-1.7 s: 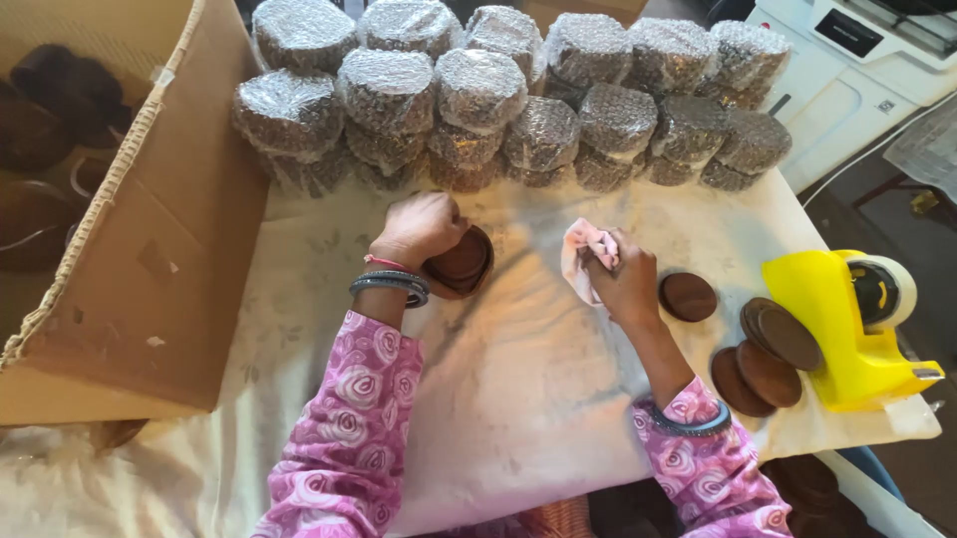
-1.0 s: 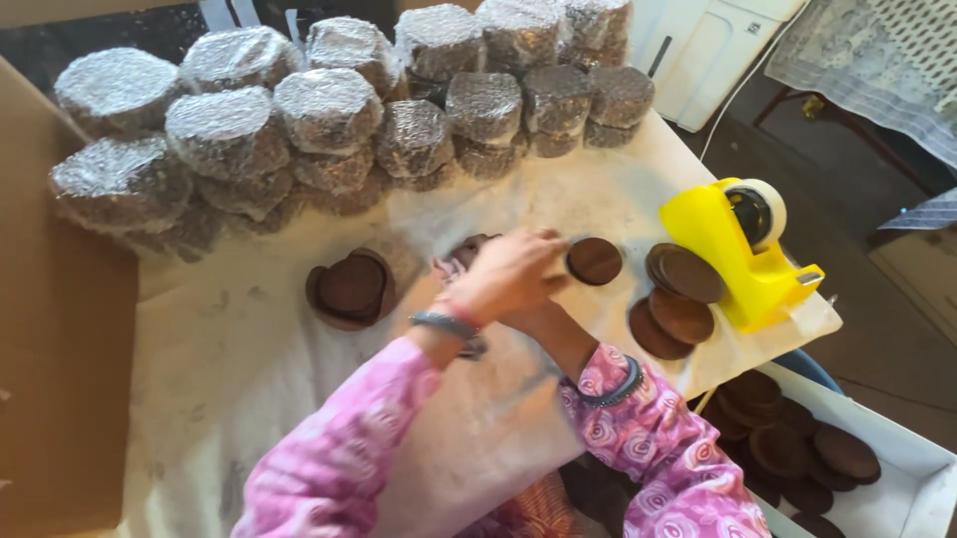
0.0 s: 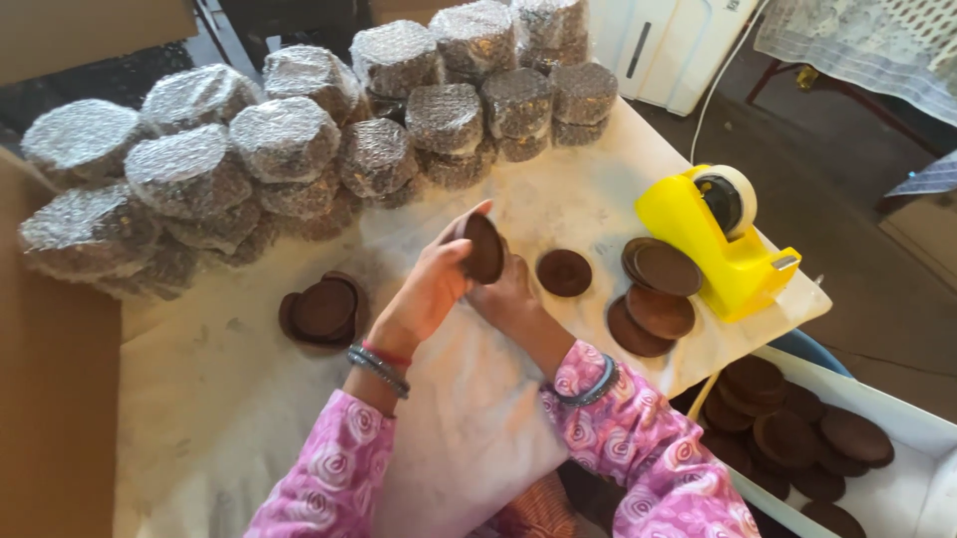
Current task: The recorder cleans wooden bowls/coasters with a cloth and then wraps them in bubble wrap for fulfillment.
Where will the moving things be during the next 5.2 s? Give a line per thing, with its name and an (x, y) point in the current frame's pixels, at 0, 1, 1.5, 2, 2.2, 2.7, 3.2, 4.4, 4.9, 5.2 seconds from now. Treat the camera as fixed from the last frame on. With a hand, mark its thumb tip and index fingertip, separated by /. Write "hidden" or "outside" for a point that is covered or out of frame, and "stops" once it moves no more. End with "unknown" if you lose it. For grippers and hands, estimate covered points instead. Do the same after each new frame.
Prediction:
pink cloth: (464, 262) (565, 182) (555, 179) (421, 270) (410, 285) (417, 283) (412, 284) (411, 277) (442, 241) (435, 260)
round wooden coaster: (481, 248) (485, 315) stops
round wooden coaster: (564, 272) (564, 272) (558, 269) (421, 249) (425, 249) (424, 252) (414, 248) (413, 247) (433, 255) (429, 260)
left hand: (465, 243)/(488, 209) (532, 272)/(527, 247) (558, 272)/(552, 264) (386, 237)/(420, 226) (391, 237)/(432, 227) (392, 230)/(427, 215) (378, 228)/(398, 211) (376, 230)/(410, 214) (391, 228)/(430, 226) (387, 228)/(420, 237)
right hand: (462, 264)/(466, 238) (565, 162)/(576, 164) (560, 164)/(574, 150) (434, 276)/(431, 245) (416, 295)/(404, 263) (419, 290)/(407, 262) (423, 289)/(409, 263) (419, 288)/(408, 256) (446, 250)/(441, 222) (430, 254)/(428, 240)

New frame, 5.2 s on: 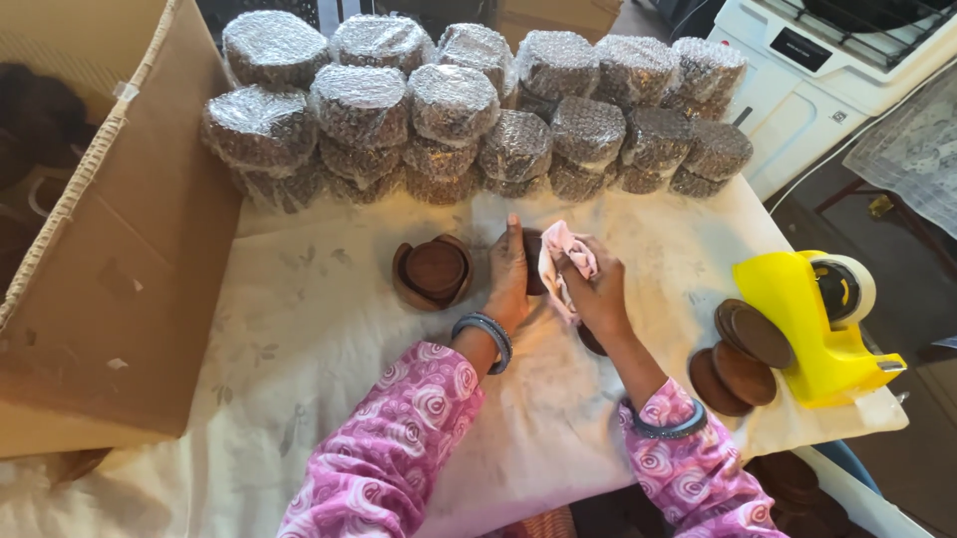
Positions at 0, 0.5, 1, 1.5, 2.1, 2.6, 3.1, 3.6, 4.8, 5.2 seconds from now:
pink cloth: (564, 262) (563, 247) (548, 256) (543, 259) (542, 269) (555, 252) (533, 268) (558, 246) (552, 256) (583, 242)
round wooden coaster: (535, 260) (550, 266) hidden hidden (528, 252) (529, 241) (530, 228) hidden (431, 260) (431, 260)
left hand: (516, 219)/(538, 237) (532, 219)/(571, 225) (532, 223)/(562, 222) (526, 221)/(556, 224) (518, 225)/(537, 237) (539, 225)/(569, 231) (516, 219)/(542, 212) (545, 225)/(554, 247) (408, 228)/(414, 225) (425, 234)/(417, 235)
right hand: (561, 255)/(562, 241) (565, 260)/(565, 230) (552, 266)/(556, 234) (548, 266)/(552, 233) (539, 261)/(547, 246) (555, 252)/(562, 225) (538, 275)/(526, 241) (559, 259)/(560, 226) (565, 236)/(570, 235) (597, 225)/(603, 223)

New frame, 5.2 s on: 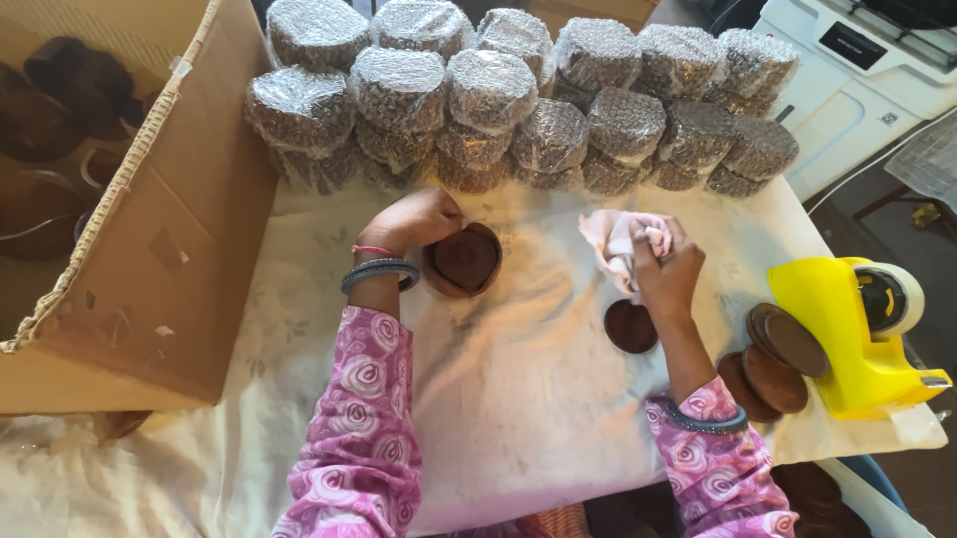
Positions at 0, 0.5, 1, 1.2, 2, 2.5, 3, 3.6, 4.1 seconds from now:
pink cloth: (622, 244) (625, 316) (720, 330) stops
round wooden coaster: (465, 256) (465, 262) (466, 262) (468, 270) (465, 277) (465, 278) (470, 272) (487, 271) (489, 272)
wooden holder with coasters: (462, 262) (466, 264) (462, 263) (464, 272) (462, 280) (462, 282) (467, 278) (482, 277) (486, 277)
left hand: (459, 226)/(450, 227) (466, 305)/(460, 200) (475, 303)/(434, 206) (470, 310)/(434, 209) (463, 326)/(437, 216) (464, 327)/(451, 227) (463, 324)/(442, 228) (485, 317)/(472, 241) (477, 325)/(457, 231)
right hand: (635, 226)/(641, 225) (614, 330)/(609, 292) (591, 303)/(598, 252) (492, 299)/(490, 229) (467, 313)/(465, 248) (478, 304)/(475, 251) (514, 259)/(503, 260) (503, 292)/(499, 244) (513, 323)/(508, 235)

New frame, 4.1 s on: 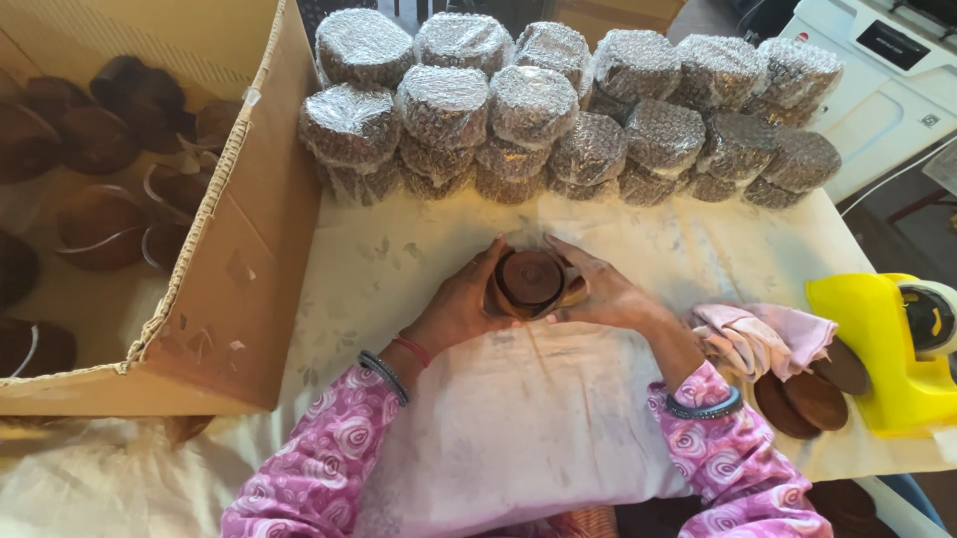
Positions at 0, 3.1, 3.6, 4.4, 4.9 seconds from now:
round wooden coaster: (529, 276) (548, 261) stops
wooden holder with coasters: (528, 282) (546, 267) stops
bubble wrap sheet: hidden hidden hidden (423, 332) (478, 330)
right hand: (554, 327)/(548, 241) (577, 307)/(581, 250) (580, 307)/(584, 250) (593, 285)/(589, 244) (554, 327)/(573, 266)

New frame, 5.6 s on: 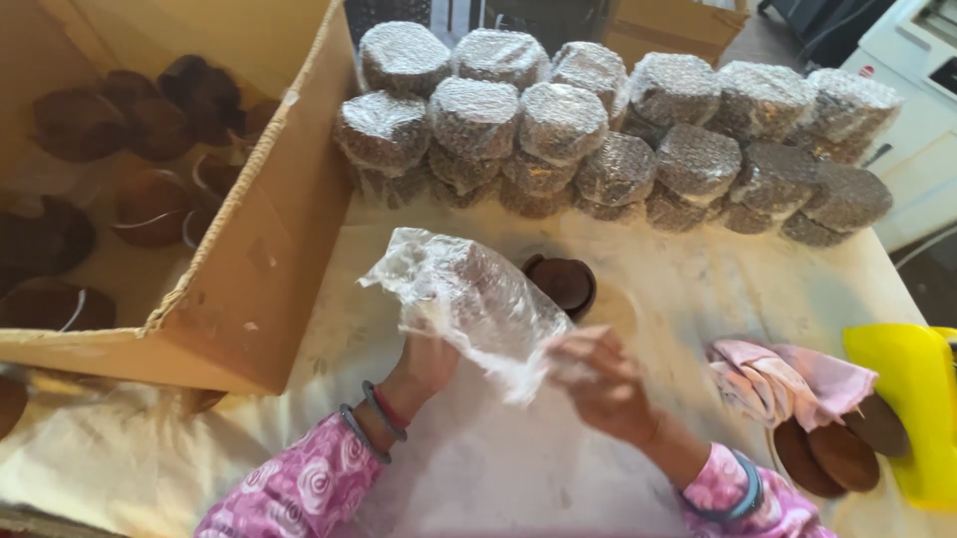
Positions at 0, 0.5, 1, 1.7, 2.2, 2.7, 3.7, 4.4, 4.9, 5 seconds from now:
bubble wrap sheet: (471, 306) (465, 311) (549, 273) (561, 293) (559, 303) (587, 315) (565, 312) stops
left hand: (474, 309)/(485, 286) (410, 283)/(480, 258) (500, 320)/(500, 298) (493, 287)/(475, 241) (472, 307)/(468, 263) (560, 288)/(564, 241) (566, 331)/(562, 256) (544, 336)/(533, 235) (540, 335)/(543, 250) (542, 334)/(543, 252)
right hand: (582, 365)/(560, 358) (519, 414)/(523, 367) (621, 302)/(620, 306) (629, 276)/(628, 265) (630, 282)/(634, 259) (625, 286)/(630, 265) (554, 280)/(552, 239) (556, 331)/(586, 235) (576, 343)/(591, 239) (580, 344)/(593, 244)

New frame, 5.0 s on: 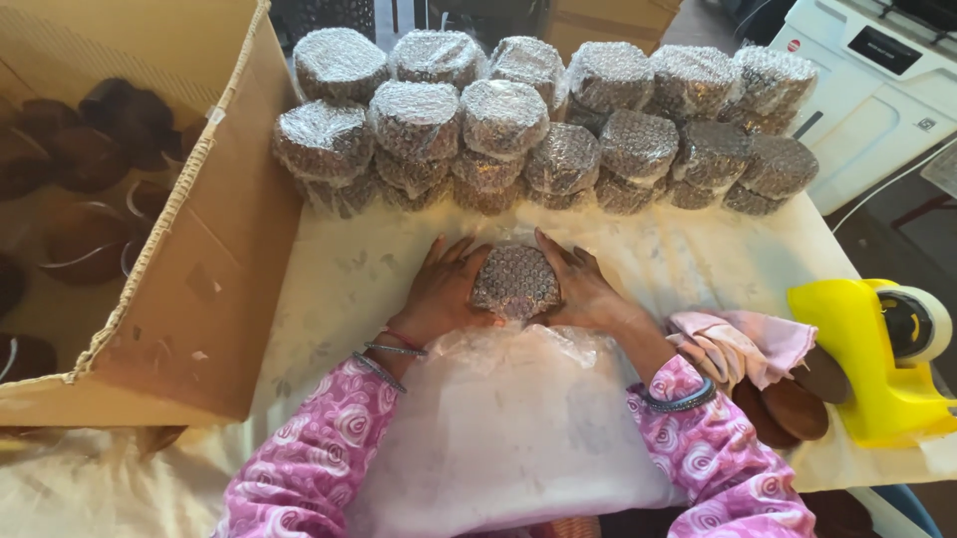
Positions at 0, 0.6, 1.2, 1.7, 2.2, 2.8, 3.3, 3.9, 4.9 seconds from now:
wooden holder with coasters: (516, 282) (529, 267) (523, 288) (523, 288) (523, 288) (535, 300) (531, 309) (528, 303) (533, 288)
bubble wrap sheet: (516, 296) (529, 274) (531, 291) (522, 289) (511, 289) (541, 298) (547, 303) (537, 296) (542, 283)
left hand: (498, 324)/(491, 245) (521, 288)/(502, 238) (486, 245)/(489, 273) (483, 252)/(445, 208) (493, 253)/(496, 247) (532, 317)/(538, 273) (520, 305)/(535, 275) (505, 291)/(531, 260) (538, 308)/(538, 254)
right hand: (538, 330)/(539, 232) (553, 300)/(566, 236) (593, 265)/(583, 268) (559, 297)/(571, 238) (546, 332)/(538, 317) (581, 292)/(573, 280) (508, 394)/(495, 371) (554, 291)/(559, 287) (555, 292)/(583, 223)

